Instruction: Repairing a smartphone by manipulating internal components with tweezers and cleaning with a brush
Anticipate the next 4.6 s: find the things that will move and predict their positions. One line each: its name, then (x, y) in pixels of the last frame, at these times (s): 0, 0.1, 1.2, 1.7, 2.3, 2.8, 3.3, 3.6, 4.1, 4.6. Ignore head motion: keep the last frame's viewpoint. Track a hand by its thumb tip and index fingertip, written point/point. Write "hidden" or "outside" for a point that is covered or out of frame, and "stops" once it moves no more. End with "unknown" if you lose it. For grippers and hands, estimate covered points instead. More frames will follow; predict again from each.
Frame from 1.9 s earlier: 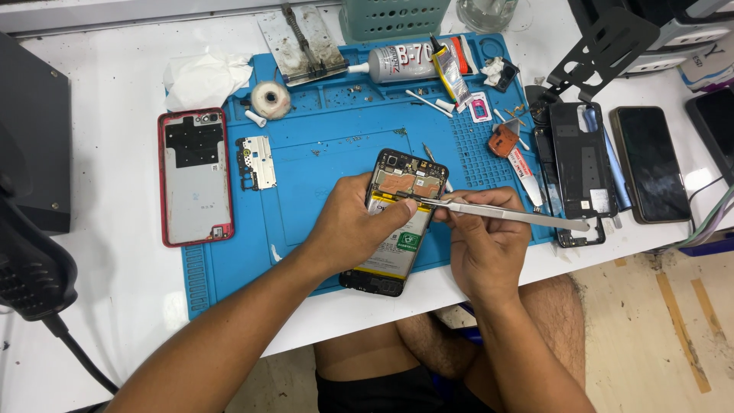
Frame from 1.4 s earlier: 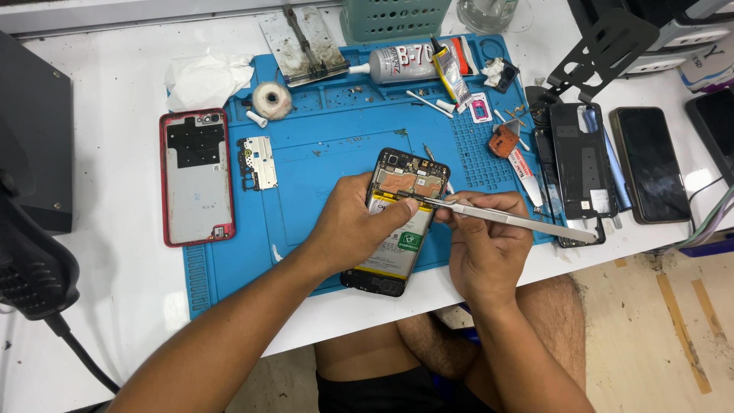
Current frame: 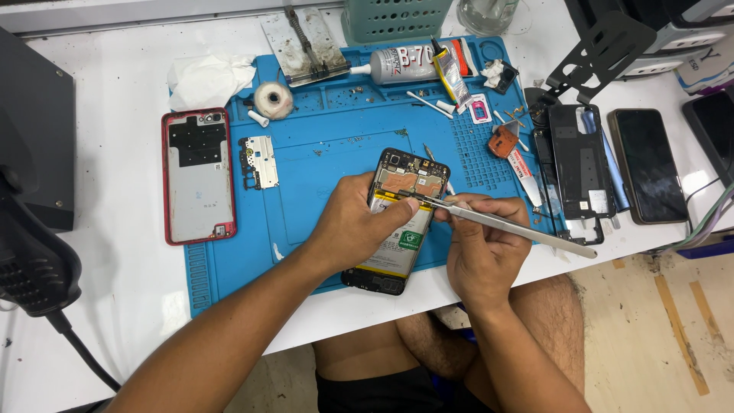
long metal tweezers: (509, 227) (509, 225) (510, 216) (507, 214) (510, 216) (509, 214) (518, 225) (526, 234) (522, 231) (512, 219)

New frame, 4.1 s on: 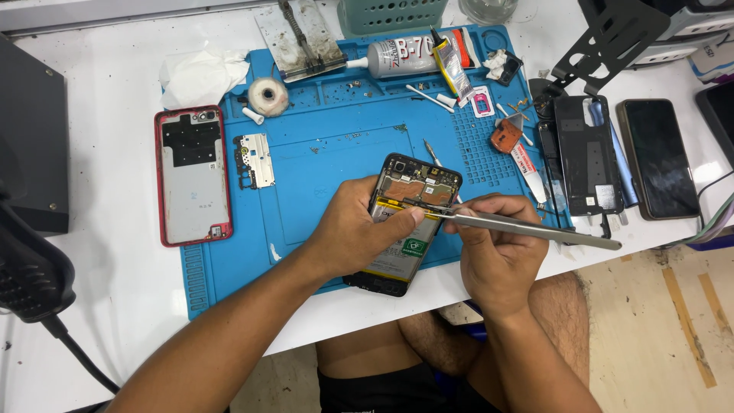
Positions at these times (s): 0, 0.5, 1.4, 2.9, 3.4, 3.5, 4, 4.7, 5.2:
long metal tweezers: (525, 229) (515, 218) (530, 247) (530, 250) (532, 252) (532, 252) (536, 261) (538, 254) (538, 253)
right hand: (463, 211)/(479, 209) (461, 207)/(473, 201) (471, 216)/(486, 219) (463, 222)/(481, 222) (466, 224)/(483, 223) (465, 224)/(482, 223) (471, 230)/(490, 231) stops

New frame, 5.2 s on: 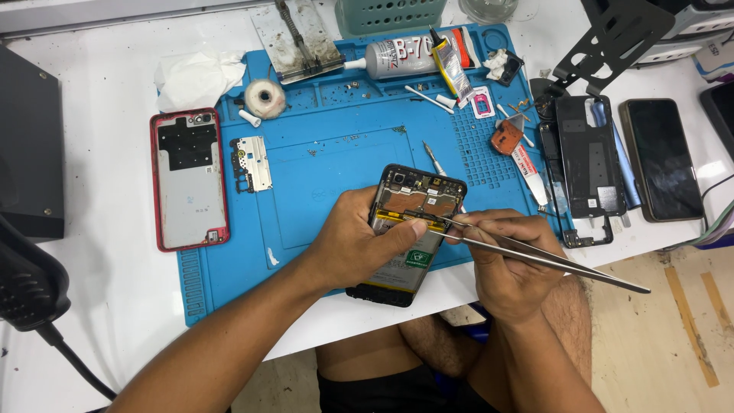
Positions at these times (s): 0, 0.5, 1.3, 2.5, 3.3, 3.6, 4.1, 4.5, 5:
long metal tweezers: (538, 258) (538, 259) (572, 259) (547, 242) (531, 258) (528, 246) stops
left hand: (425, 219)/(437, 204) (426, 219)/(438, 203) (429, 219)/(436, 215) (420, 214)/(428, 198) (414, 213)/(423, 195) (416, 212)/(426, 191) (416, 212)/(429, 190) (417, 214)/(432, 193) (417, 213)/(433, 196)
right hand: (470, 231)/(487, 230) (471, 231)/(488, 230) (498, 246)/(520, 233) (483, 228)/(492, 220) (474, 232)/(496, 226) (478, 224)/(489, 218) stops

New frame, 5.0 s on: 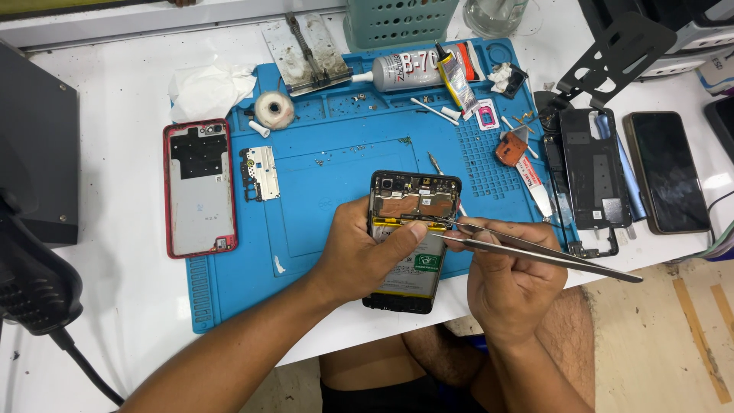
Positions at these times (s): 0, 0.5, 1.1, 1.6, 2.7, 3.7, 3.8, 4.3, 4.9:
long metal tweezers: (534, 252) (537, 265) (538, 270) (539, 261) (540, 261) (539, 264) (539, 269) (542, 274) (538, 258)
right hand: (487, 236)/(493, 229) (492, 243)/(501, 240) (487, 242)/(503, 241) (488, 239)/(499, 234) (490, 241)/(500, 236) (490, 246)/(504, 239) (492, 247)/(505, 242) (491, 247)/(504, 245) (489, 240)/(503, 235)

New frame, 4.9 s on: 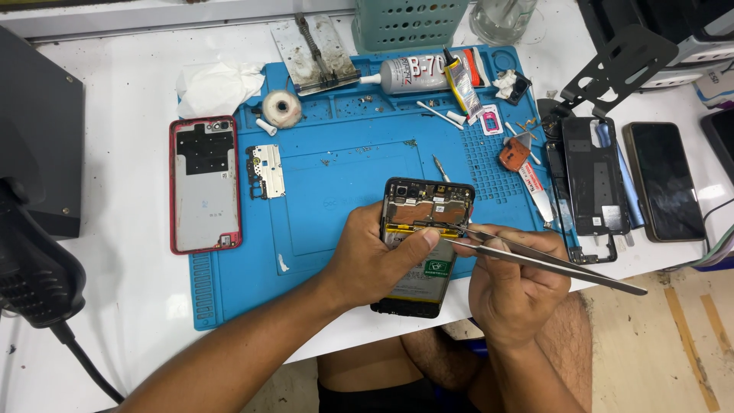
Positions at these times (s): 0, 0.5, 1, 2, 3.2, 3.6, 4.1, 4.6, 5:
long metal tweezers: (542, 262) (542, 262) (543, 265) (542, 260) (539, 255) (533, 243) (529, 242) (591, 225) (489, 273)
right hand: (494, 242)/(508, 238) (492, 245)/(510, 240) (493, 248)/(510, 241) (495, 243)/(512, 241) (487, 239)/(503, 235) (487, 235)/(501, 231) (483, 230)/(498, 224) (526, 271)/(524, 240) (450, 237)/(455, 220)

